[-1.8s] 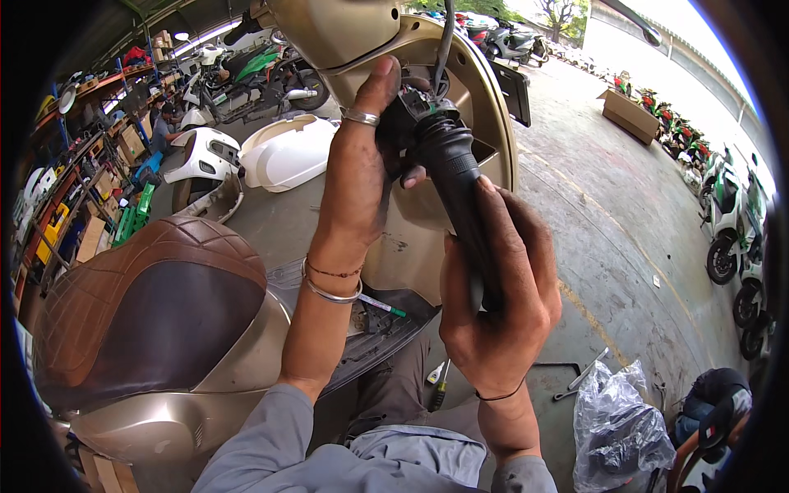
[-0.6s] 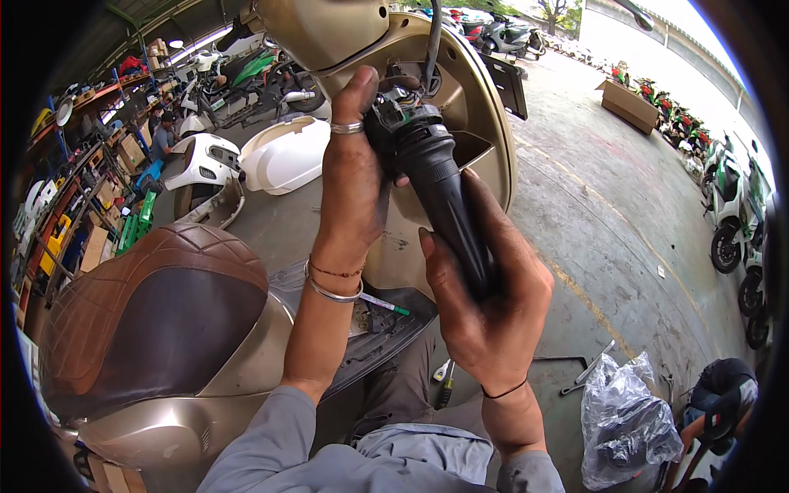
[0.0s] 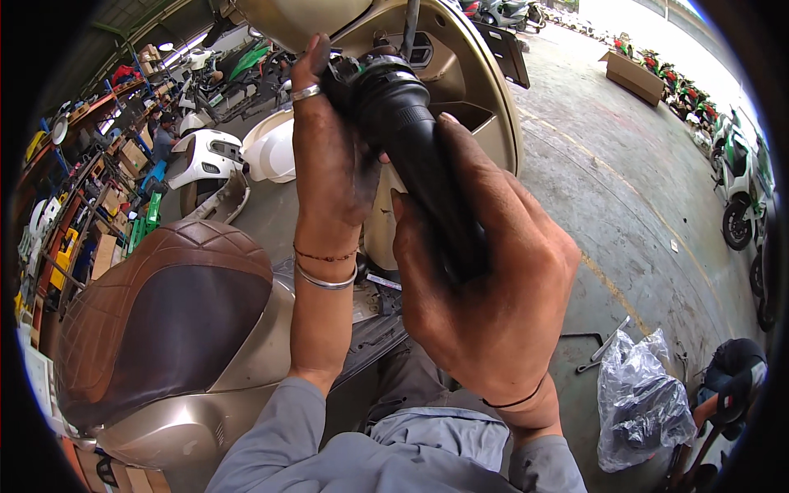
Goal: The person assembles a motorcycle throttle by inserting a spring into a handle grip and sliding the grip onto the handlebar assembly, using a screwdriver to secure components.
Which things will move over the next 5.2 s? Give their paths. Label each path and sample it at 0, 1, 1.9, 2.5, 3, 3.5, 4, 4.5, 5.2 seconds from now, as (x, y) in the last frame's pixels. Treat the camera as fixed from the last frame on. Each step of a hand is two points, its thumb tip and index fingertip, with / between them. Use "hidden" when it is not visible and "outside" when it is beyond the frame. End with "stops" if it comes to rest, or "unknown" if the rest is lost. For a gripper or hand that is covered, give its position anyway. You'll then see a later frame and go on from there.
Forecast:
black throttle grip with housing: (412, 150) (427, 149) (437, 146) (431, 143) (426, 145) (424, 144) (413, 142) (417, 138) (460, 149)
left hand: (302, 54)/(373, 50) (313, 51)/(389, 56) (334, 47)/(390, 54) (327, 48)/(396, 68) (324, 57)/(393, 62) (312, 68)/(392, 64) (311, 75)/(390, 64) (307, 73)/(390, 65) (348, 42)/(413, 67)
right hand: (420, 220)/(446, 128) (450, 212)/(450, 125) (462, 207)/(459, 127) (465, 204)/(453, 127) (466, 223)/(435, 150) (464, 233)/(426, 157) (451, 239)/(409, 152) (463, 234)/(424, 155) (472, 215)/(485, 141)

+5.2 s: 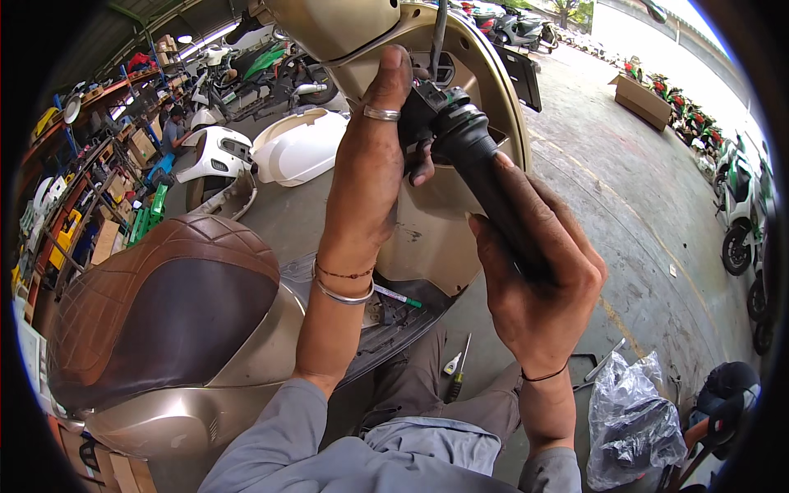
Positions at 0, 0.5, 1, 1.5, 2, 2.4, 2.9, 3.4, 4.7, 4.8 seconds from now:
black throttle grip with housing: (478, 168) (476, 167) (476, 168) (476, 172) (475, 175) (468, 172) (470, 163) (466, 170) (458, 164) (457, 164)
left hand: (382, 57)/(438, 86) (380, 53)/(441, 88) (374, 54)/(436, 85) (376, 58)/(439, 88) (377, 61)/(438, 84) (372, 63)/(431, 84) (372, 60)/(431, 86) (354, 55)/(421, 74) (372, 63)/(427, 86) (371, 63)/(426, 86)
right hand: (484, 230)/(503, 163) (493, 224)/(498, 165) (489, 227)/(500, 163) (471, 231)/(505, 161) (473, 238)/(508, 169) (480, 232)/(493, 167) (482, 229)/(484, 168) (469, 225)/(493, 174) (474, 220)/(480, 151) (477, 218)/(477, 151)

